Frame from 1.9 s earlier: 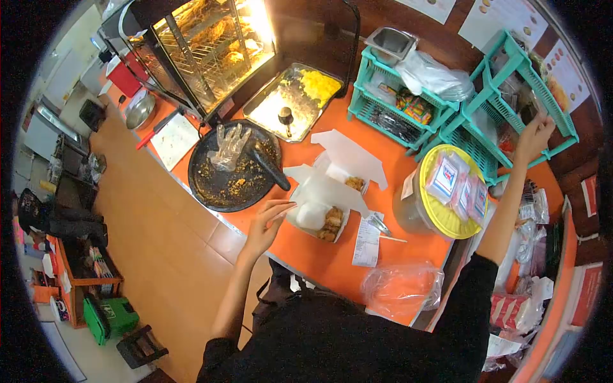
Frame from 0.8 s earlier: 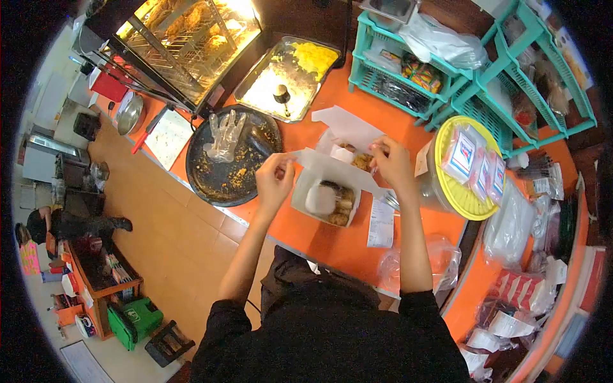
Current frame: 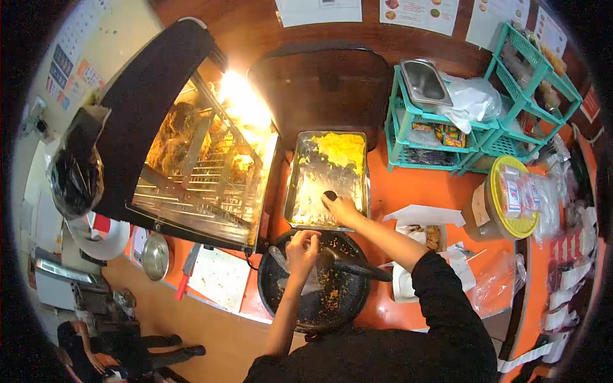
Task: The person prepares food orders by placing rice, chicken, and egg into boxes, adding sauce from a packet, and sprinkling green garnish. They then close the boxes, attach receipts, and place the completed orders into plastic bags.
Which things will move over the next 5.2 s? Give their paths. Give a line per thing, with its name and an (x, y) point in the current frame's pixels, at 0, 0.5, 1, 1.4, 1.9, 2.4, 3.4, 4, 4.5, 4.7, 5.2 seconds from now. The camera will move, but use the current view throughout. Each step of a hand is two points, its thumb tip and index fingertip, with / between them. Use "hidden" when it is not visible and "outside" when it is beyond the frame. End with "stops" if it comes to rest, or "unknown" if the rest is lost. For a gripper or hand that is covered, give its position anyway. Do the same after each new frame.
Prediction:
paper meal box with rice and chicken: (410, 282) (410, 282) (410, 282) (410, 282) (417, 288) (425, 281) (417, 280) stops
small black scoop: (329, 197) (359, 153) (353, 166) (354, 221) (367, 208) (411, 233) (346, 160) (358, 221) (365, 225) (407, 270) (410, 276)
left hand: (314, 236)/(317, 234) (313, 233)/(310, 227) (318, 230)/(306, 222) (316, 230)/(308, 224) (420, 270)/(424, 256) (417, 311)/(421, 301) (370, 297)/(365, 297) (372, 313)/(367, 312) (393, 314)/(391, 309) (393, 311)/(392, 303) (392, 311)/(388, 306)
right hand: (335, 213)/(323, 198) (355, 168)/(358, 148) (353, 176)/(352, 159) (360, 223)/(356, 217) (376, 203)/(370, 208) (418, 242)/(418, 229) (346, 169)/(344, 151) (361, 227)/(356, 220) (377, 218)/(380, 226) (420, 271)/(417, 273) (416, 289)/(422, 270)

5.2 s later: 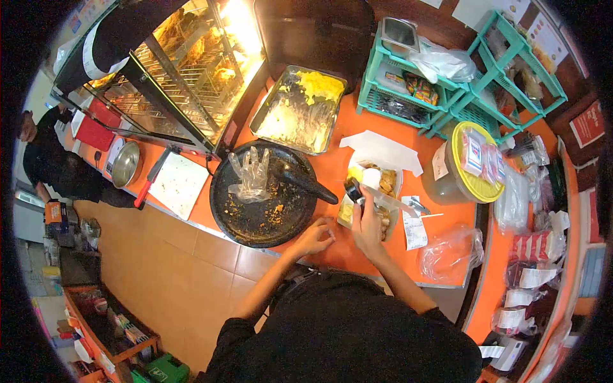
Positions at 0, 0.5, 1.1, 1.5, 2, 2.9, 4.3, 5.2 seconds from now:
small black scoop: (353, 191) (312, 137) stops
left hand: (333, 238)/(331, 234) (327, 250)/(324, 248) (339, 234)/(335, 233) (340, 248)/(338, 261) (383, 267)/(389, 257) (409, 252)/(411, 239) (416, 249)/(415, 231) (416, 252)/(417, 243)
right hand: (358, 205)/(366, 186) (313, 141)/(314, 131) (435, 216)/(435, 225) (430, 241)/(429, 249) (445, 242)/(446, 241) (444, 231)/(442, 226) (489, 131)/(484, 122) (482, 120)/(477, 119)

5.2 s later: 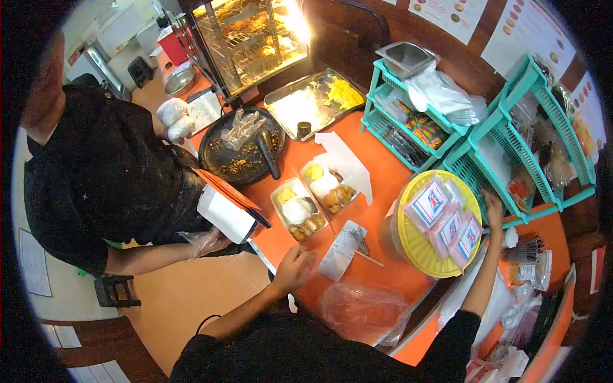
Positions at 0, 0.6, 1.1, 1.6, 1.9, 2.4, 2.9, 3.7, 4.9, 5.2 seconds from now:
paper meal box with rice and chicken: (300, 211) (300, 208) (339, 166) (345, 168) stops
round yellow lid with packs of plastic bags: (440, 223) (440, 223) (441, 226) (446, 231) (491, 292) (495, 314) stops
small clear plastic bag: hidden hidden hidden hidden hidden hidden (429, 204) (432, 232) (445, 227) (440, 230)
left hand: (308, 264)/(313, 255) (300, 223)/(283, 207) (333, 183)/(327, 181) (420, 189)/(414, 184) (491, 268)/(485, 251) (472, 307)/(475, 283) (396, 227)/(399, 226) (430, 225)/(433, 225) (442, 220)/(444, 221) (439, 224)/(441, 226)
right hand: (487, 195)/(483, 192) (366, 219)/(370, 208) (465, 230)/(482, 229) (482, 254)/(485, 261) (503, 319)/(502, 318) (510, 294)/(514, 290) (427, 187)/(436, 186) (435, 237)/(438, 235) (450, 232)/(454, 229) (444, 234)/(449, 234)

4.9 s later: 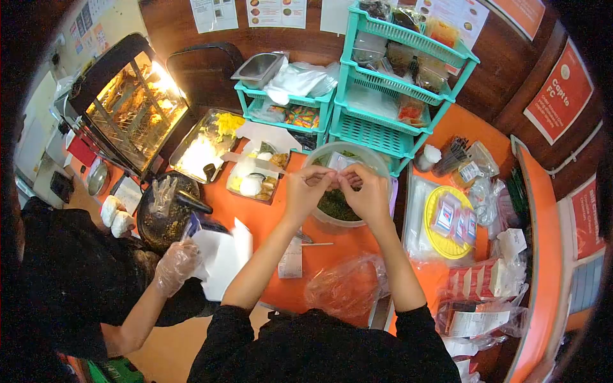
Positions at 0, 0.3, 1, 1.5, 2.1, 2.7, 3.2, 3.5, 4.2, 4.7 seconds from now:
small clear plastic bag: (337, 177) (334, 182) (339, 180) (334, 183) (335, 201) (333, 197) (336, 204) (333, 203) (333, 206) (330, 207)
left hand: (332, 174)/(335, 174) (331, 178)/(335, 178) (333, 180)/(332, 176) (332, 185)/(330, 188) (333, 200)/(331, 201) (328, 196)/(327, 197) (330, 207)/(328, 206) (329, 203)/(326, 202) (328, 207)/(326, 206) (326, 210)/(326, 207)
right hand: (343, 178)/(346, 174) (338, 183)/(343, 180) (341, 182)/(348, 181) (340, 189)/(343, 186) (337, 203)/(343, 201) (336, 197)/(340, 194) (340, 206)/(344, 204) (338, 204)/(341, 200) (336, 206)/(339, 202) (334, 208)/(338, 204)

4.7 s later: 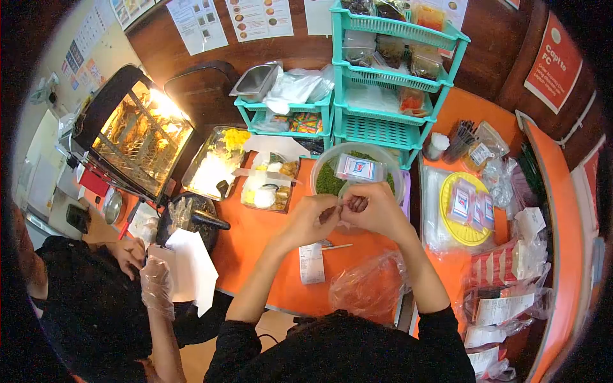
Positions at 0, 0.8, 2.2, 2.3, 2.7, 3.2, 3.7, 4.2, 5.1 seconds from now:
small clear plastic bag: (341, 211) (338, 196) (330, 206) (313, 199) (300, 204) (292, 207) (328, 181) (352, 172) (338, 180)
black plastic spoon: hidden hidden hidden (351, 204) (356, 200) (358, 200) (367, 178) (358, 164) (376, 183)
left hand: (337, 214)/(337, 211) (322, 204)/(320, 188) (332, 215)/(331, 186) (321, 207)/(314, 182) (319, 214)/(307, 190) (305, 213)/(298, 194) (333, 187)/(329, 168) (357, 181)/(349, 166) (326, 174)/(327, 171)
right hand: (344, 211)/(348, 207) (348, 194)/(358, 190) (336, 216)/(337, 203) (351, 185)/(349, 176) (366, 202)/(364, 198) (359, 191)/(358, 193) (382, 170)/(382, 173) (376, 172)/(373, 165) (354, 176)/(357, 174)

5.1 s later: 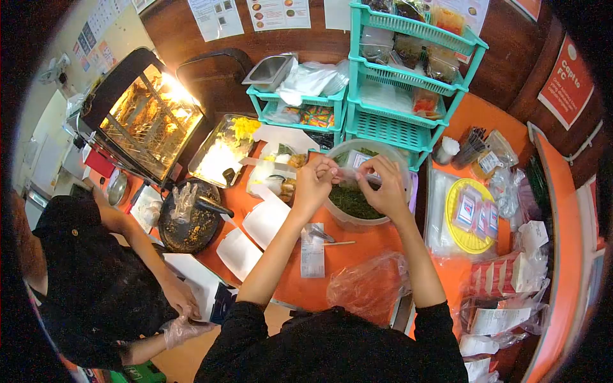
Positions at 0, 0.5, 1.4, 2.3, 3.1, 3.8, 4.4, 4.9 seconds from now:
paper meal box with rice and chicken: (271, 183) (271, 183) (271, 183) (271, 183) (271, 183) (274, 181) (272, 183) (240, 140)
small clear plastic bag: (347, 176) (343, 185) (324, 184) (317, 185) (257, 158) (259, 179) (259, 179) hidden
left hand: (335, 169)/(336, 166) (332, 178)/(333, 176) (319, 176)/(319, 174) (317, 178)/(318, 177) (255, 158)/(258, 151) (256, 178)/(253, 177) (252, 179)/(257, 178) (217, 124)/(214, 120)
right hand: (364, 173)/(367, 171) (347, 184)/(351, 179) (337, 183)/(340, 178) (321, 185)/(329, 178) (321, 182)/(328, 179) (294, 179)/(297, 178) (287, 185)/(295, 189) (264, 142)/(268, 141)

